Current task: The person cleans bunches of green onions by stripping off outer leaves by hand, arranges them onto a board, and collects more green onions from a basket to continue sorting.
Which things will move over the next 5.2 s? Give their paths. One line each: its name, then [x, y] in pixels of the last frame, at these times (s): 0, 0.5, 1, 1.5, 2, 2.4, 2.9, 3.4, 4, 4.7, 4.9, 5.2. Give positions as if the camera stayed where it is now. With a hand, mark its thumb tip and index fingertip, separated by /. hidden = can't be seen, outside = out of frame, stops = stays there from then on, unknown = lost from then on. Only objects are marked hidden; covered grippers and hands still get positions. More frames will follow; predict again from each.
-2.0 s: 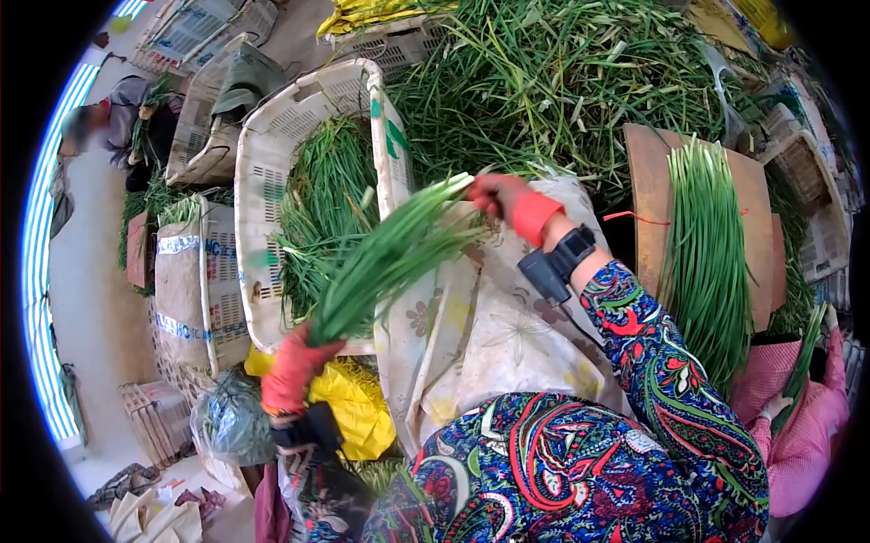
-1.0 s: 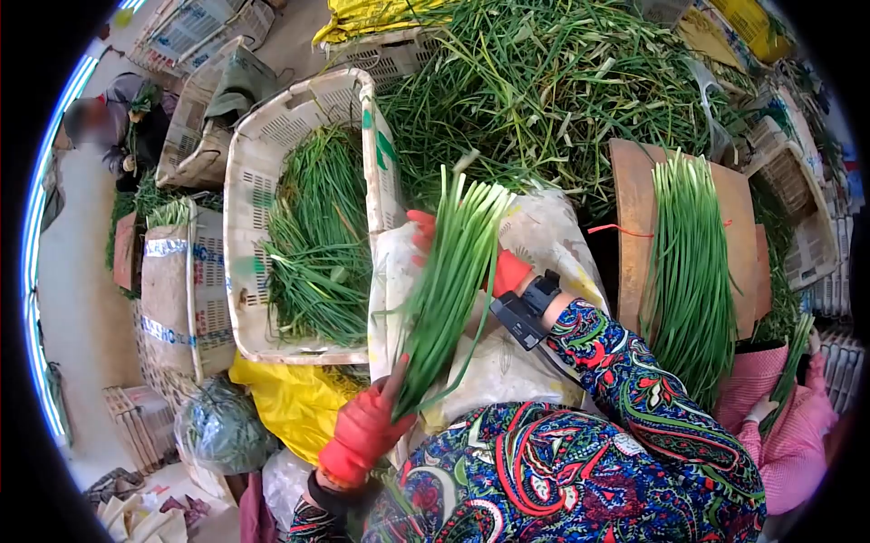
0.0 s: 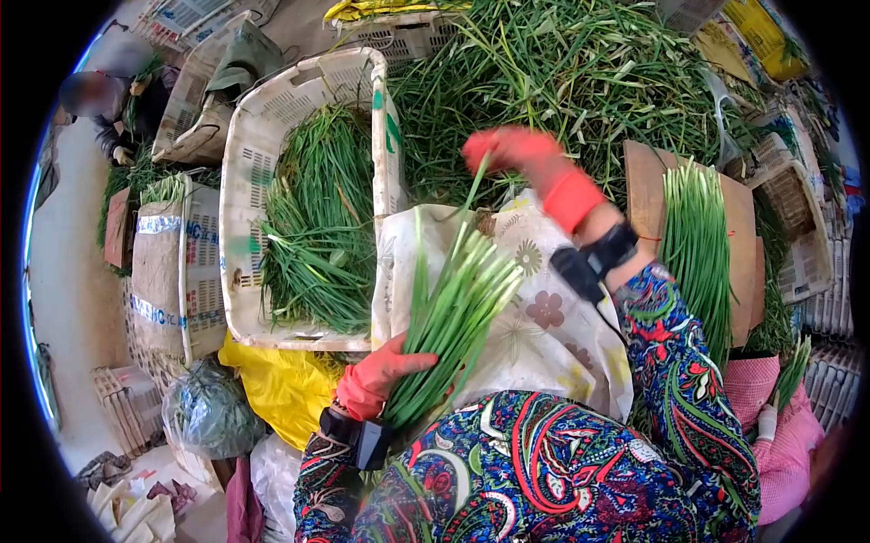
bunch of green onions: [453, 319] [411, 313] [399, 309] [424, 322] [427, 302] [438, 306] [547, 85] [455, 188] [528, 184] [729, 263] [724, 251] [726, 251]
left hand: [432, 360]/[448, 332] [391, 336]/[413, 320] [383, 336]/[404, 315] [429, 358]/[430, 322] [411, 321]/[427, 303] [423, 319]/[443, 326] [247, 258]/[310, 235] [434, 275]/[456, 274] [332, 273]/[349, 213] [677, 181]/[719, 160] [700, 221]/[746, 220] [699, 228]/[729, 236]
right hand: [497, 146]/[484, 143] [443, 252]/[453, 266] [506, 173]/[498, 163] [419, 229]/[413, 220] [456, 193]/[420, 202] [435, 192]/[401, 193] [588, 41]/[520, 16] [437, 346]/[409, 331] [405, 243]/[346, 161] [723, 291]/[749, 271] [699, 273]/[729, 250] [722, 272]/[747, 255]

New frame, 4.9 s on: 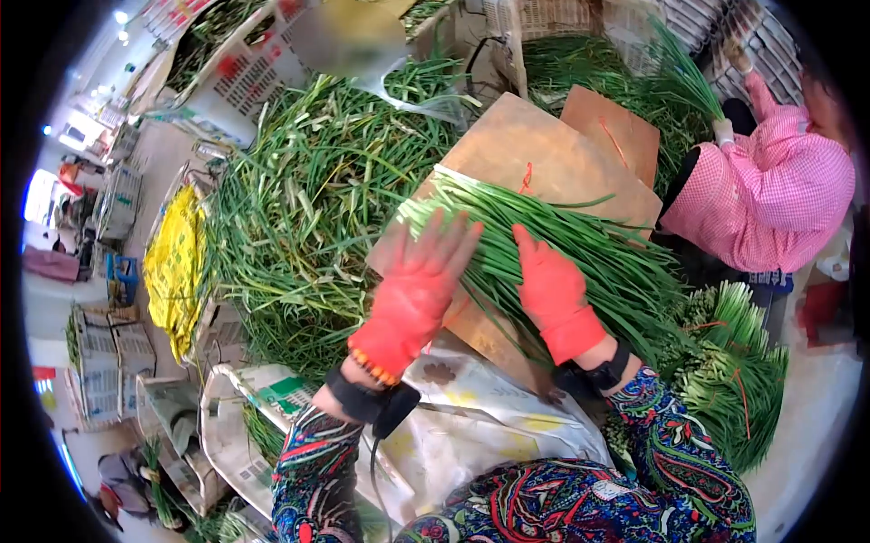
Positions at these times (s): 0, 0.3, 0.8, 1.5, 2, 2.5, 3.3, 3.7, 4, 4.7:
left hand: [445, 291]/[475, 228] [471, 262]/[503, 226] [490, 248]/[523, 217] [481, 256]/[513, 226] [476, 258]/[497, 228] [481, 254]/[509, 216] [456, 283]/[478, 228] [336, 452]/[302, 428] [362, 542]/[360, 539] [305, 509]/[311, 511]
right hand: [523, 282]/[523, 228] [529, 276]/[534, 224] [497, 204]/[496, 203] [516, 173]/[529, 154] [517, 274]/[510, 226] [530, 256]/[519, 215] [548, 268]/[544, 209] [351, 439]/[321, 414] [322, 509]/[294, 505] [292, 479]/[280, 478]

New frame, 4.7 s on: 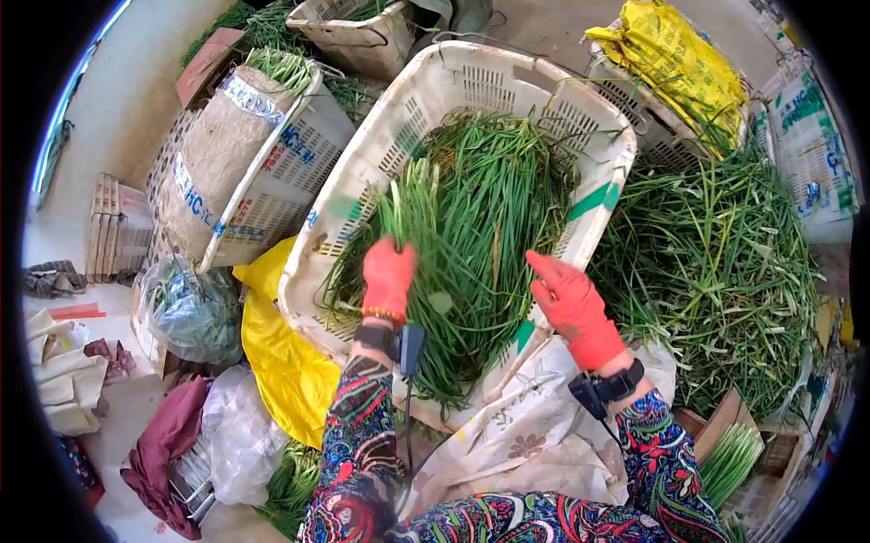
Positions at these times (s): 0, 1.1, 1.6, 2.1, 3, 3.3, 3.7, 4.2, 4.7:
bunch of green onions: [415, 251] [490, 233] [499, 233] [513, 262] outside outside [612, 500] [589, 488] [646, 490]
left hand: [409, 242]/[397, 244] [491, 225]/[482, 200] [477, 210]/[479, 185] [509, 240]/[532, 202] [474, 352]/[474, 199] outside/[599, 534] [612, 514]/[607, 495] [601, 473]/[604, 471] [633, 518]/[638, 450]
right hand: [538, 287]/[532, 259] [508, 199]/[500, 201] [513, 195]/[508, 191] [534, 233]/[530, 223] unknown

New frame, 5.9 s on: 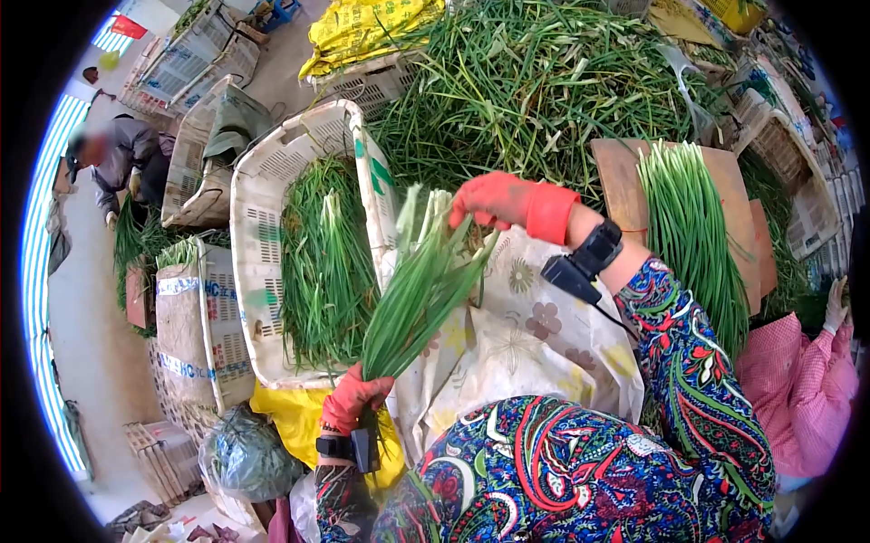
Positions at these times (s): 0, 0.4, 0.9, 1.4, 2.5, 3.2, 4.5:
right hand: [461, 200]/[456, 217] [505, 163]/[500, 142] [473, 189]/[474, 184] [421, 276]/[428, 274] [457, 159]/[451, 156] [427, 231]/[427, 242] [422, 231]/[421, 244]

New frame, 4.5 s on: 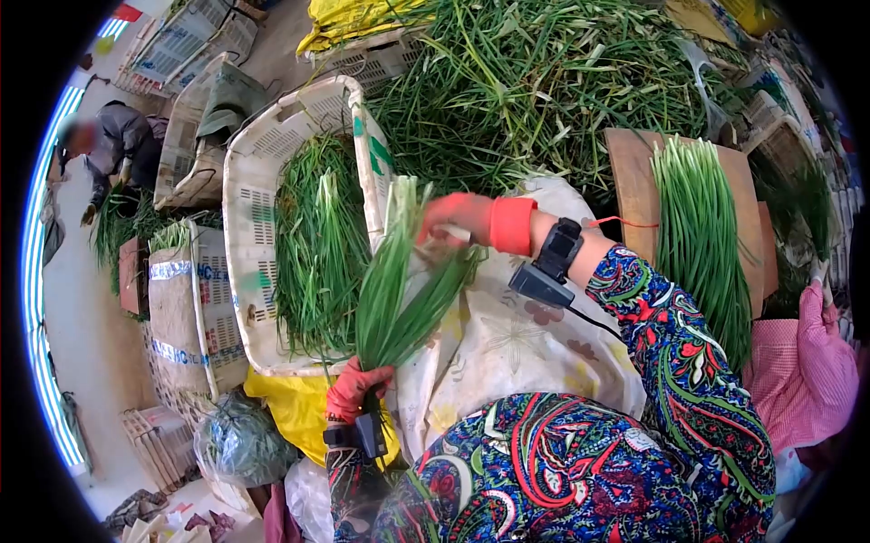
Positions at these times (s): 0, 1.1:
right hand: [423, 221]/[422, 234] [482, 148]/[473, 135]

